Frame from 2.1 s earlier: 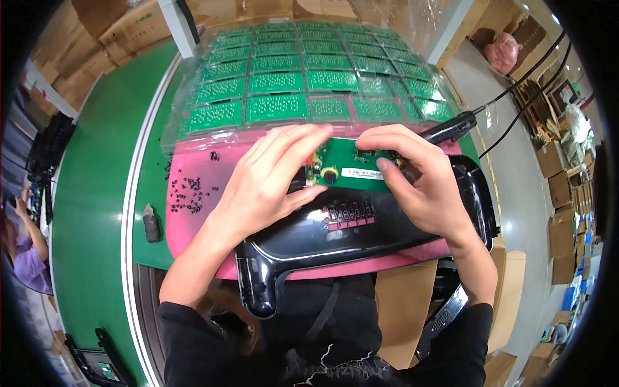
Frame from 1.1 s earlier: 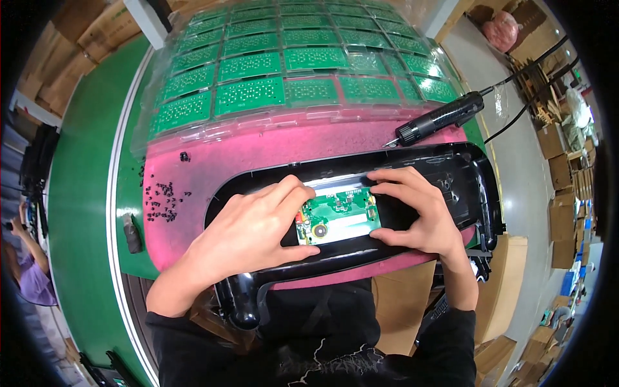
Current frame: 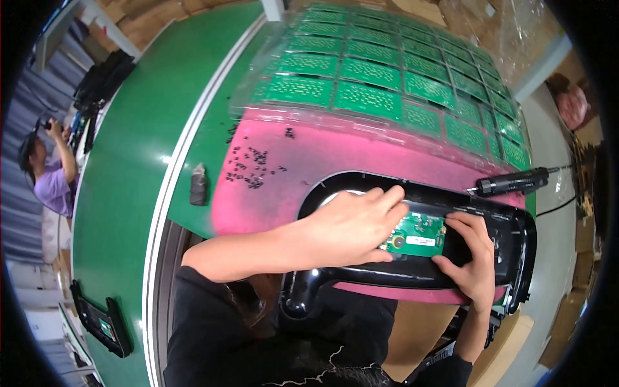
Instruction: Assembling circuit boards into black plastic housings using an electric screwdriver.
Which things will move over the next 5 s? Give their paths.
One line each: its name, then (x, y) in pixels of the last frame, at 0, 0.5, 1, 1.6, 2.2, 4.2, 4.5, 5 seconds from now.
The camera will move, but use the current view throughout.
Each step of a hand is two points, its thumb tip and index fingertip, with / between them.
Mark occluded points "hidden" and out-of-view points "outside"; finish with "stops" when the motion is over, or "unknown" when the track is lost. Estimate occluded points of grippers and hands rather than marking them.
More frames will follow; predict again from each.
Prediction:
black electric screwdriver: (512, 182) (512, 179) (502, 145) (536, 209) (499, 307) (525, 221) (527, 210) (525, 203)
left hand: (381, 252)/(398, 207) (286, 165)/(283, 152) (279, 160)/(283, 154) (350, 191)/(356, 178) (389, 240)/(397, 232) (362, 223)/(384, 221) (364, 221)/(385, 218) (367, 218)/(384, 217)
right hand: (438, 260)/(451, 221) (534, 191)/(541, 174) (506, 143)/(531, 126) (583, 208)/(566, 169) (501, 386)/(529, 319) (501, 218)/(496, 206) (513, 208)/(502, 191) (515, 222)/(497, 198)

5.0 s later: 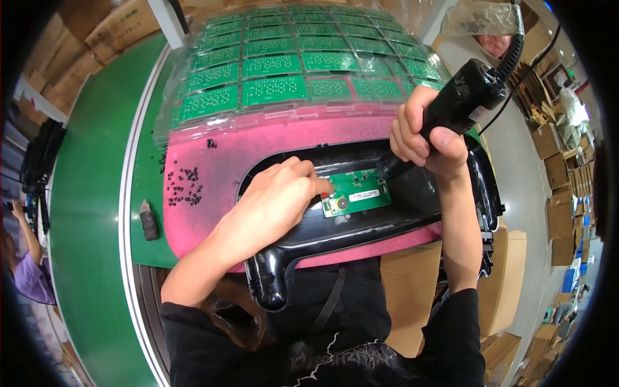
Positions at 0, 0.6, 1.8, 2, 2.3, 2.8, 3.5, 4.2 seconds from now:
black electric screwdriver: (445, 118) (468, 164) (420, 144) (410, 143) (394, 141) (398, 122) (435, 168) (429, 173)
left hand: (307, 196)/(323, 189) (324, 181)/(332, 169) (315, 149)/(315, 155) (307, 142)/(300, 162) (325, 147)/(314, 145) (322, 181)/(313, 172) (335, 194)/(327, 184) (331, 183)/(332, 172)
right hand: (439, 136)/(416, 126) (549, 183)/(515, 136) (414, 143)/(386, 126) (396, 145)/(373, 128) (399, 132)/(374, 114) (353, 137)/(348, 130) (514, 181)/(470, 140) (464, 174)/(426, 151)

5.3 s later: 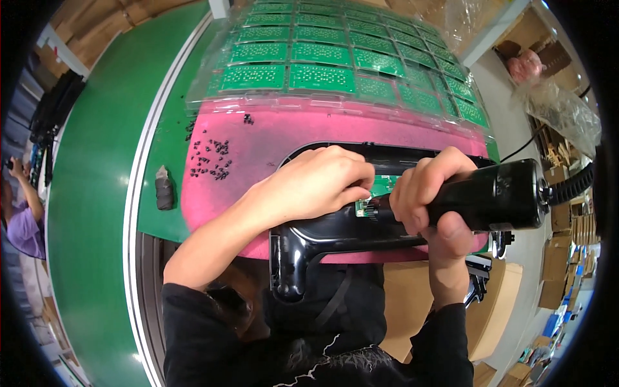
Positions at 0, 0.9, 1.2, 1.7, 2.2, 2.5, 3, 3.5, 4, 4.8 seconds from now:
green circuit board with white label: (383, 191) (383, 191) (383, 191) (383, 191) (372, 209) (275, 188) (201, 213) (132, 237) (83, 255) (83, 255)
black plastic housing: (392, 203) (392, 203) (392, 203) (392, 203) (397, 210) (415, 149) (188, 164) (85, 185) (80, 247) (80, 247)
black electric screwdriver: (462, 198) (510, 207) (503, 203) (489, 195) (466, 135) stops
black plastic housing: hidden hidden hidden hidden (507, 296) (507, 296) (436, 310) (430, 319) (502, 306) (404, 216)
left hand: (362, 195)/(361, 183) (356, 212)/(375, 174) (354, 216)/(373, 178) (356, 169)/(369, 143) (330, 170)/(325, 160) (176, 175)/(183, 140) (54, 196)/(60, 196) (66, 192)/(67, 192) (335, 143)/(345, 126) (359, 172)/(356, 159)
right hand: (433, 233)/(425, 184) (516, 205)/(494, 179) (508, 198)/(489, 177) (480, 198)/(475, 169) (528, 189)/(521, 165) (535, 282)/(542, 282) (431, 317)/(436, 329) (436, 330)/(428, 335) (503, 324)/(502, 320) (414, 115)/(413, 93)

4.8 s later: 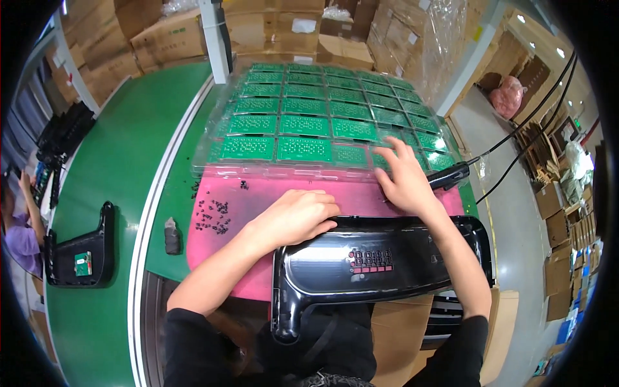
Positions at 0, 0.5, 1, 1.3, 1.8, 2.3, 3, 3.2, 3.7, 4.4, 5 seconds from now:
black electric screwdriver: (440, 180) (440, 180) (440, 180) (440, 180) (440, 180) (440, 180) (440, 180) (440, 180) (424, 165) (430, 200) (448, 237)
green circuit board with white label: (392, 158) (374, 145) (381, 233) (379, 242) (367, 255) (366, 255) stops
left hand: (332, 225)/(330, 214) (337, 208)/(345, 163) (344, 249)/(367, 201) (346, 265)/(365, 212) (335, 276)/(349, 238) (331, 279)/(346, 240) (333, 272)/(345, 233) (293, 229)/(297, 205) (224, 212)/(225, 205) (354, 232)/(363, 224) (349, 251)/(346, 239)
right hand: (380, 172)/(378, 152) (389, 162)/(383, 141) (416, 228)/(419, 212) (397, 274)/(413, 226) (390, 275)/(396, 237) (388, 276)/(394, 237) (393, 275)/(397, 230) (431, 237)/(440, 199) (458, 139)/(460, 132) (473, 168)/(450, 165) (525, 241)/(486, 197)

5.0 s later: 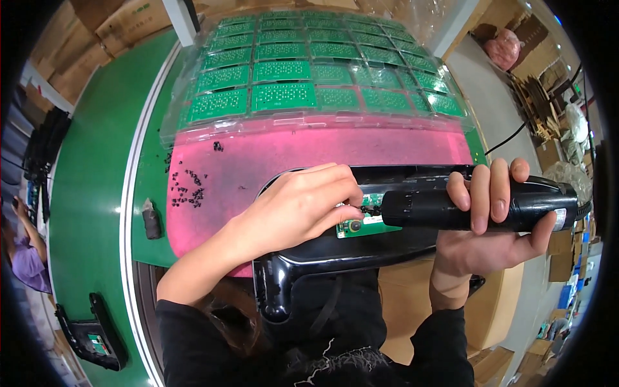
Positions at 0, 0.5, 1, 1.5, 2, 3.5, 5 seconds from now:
black electric screwdriver: (479, 206) (473, 210) (482, 187) (474, 177) (470, 181) (431, 184) (444, 220)
left hand: (352, 218)/(348, 203) (351, 221)/(355, 202) (347, 218)/(349, 208) (345, 233)/(343, 222) (343, 232)/(343, 223) (330, 201)/(334, 191) (347, 193)/(352, 182)
right hand: (561, 218)/(524, 158) (551, 220)/(509, 166) (509, 182)/(474, 161) (497, 170)/(463, 155) (489, 184)/(454, 159) (432, 194)/(404, 161) (494, 238)/(439, 197)

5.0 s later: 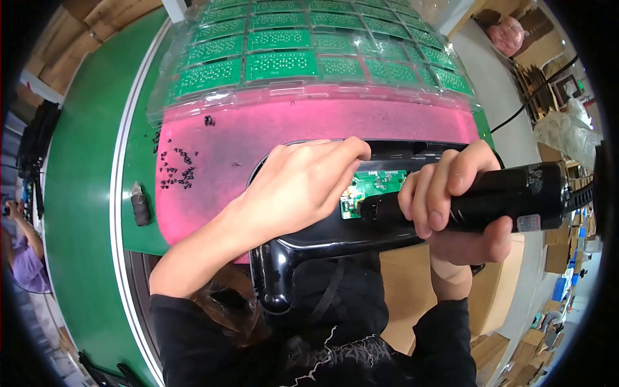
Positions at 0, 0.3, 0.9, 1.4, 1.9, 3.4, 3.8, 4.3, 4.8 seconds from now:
black electric screwdriver: (466, 201) (448, 222) (499, 225) (507, 230) (503, 234) (528, 184) (465, 126) (475, 143) (450, 99)
black plastic housing: (375, 201) (375, 201) (375, 201) (375, 201) (375, 201) (375, 201) (375, 201) (375, 201) (394, 185)
left hand: (351, 169)/(358, 156) (352, 179)/(359, 166) (362, 208)/(357, 194) (362, 216)/(367, 199) (357, 211)/(359, 200) (340, 215)/(356, 178) (312, 191)/(334, 162) (282, 146)/(280, 128) (296, 131)/(288, 121)
right hand: (525, 227)/(461, 175) (467, 287)/(420, 203) (563, 278)/(526, 196) (567, 282)/(545, 212) (565, 294)/(551, 221) (509, 212)/(473, 164) (457, 204)/(419, 178) (466, 216)/(424, 202) (471, 75)/(458, 73)

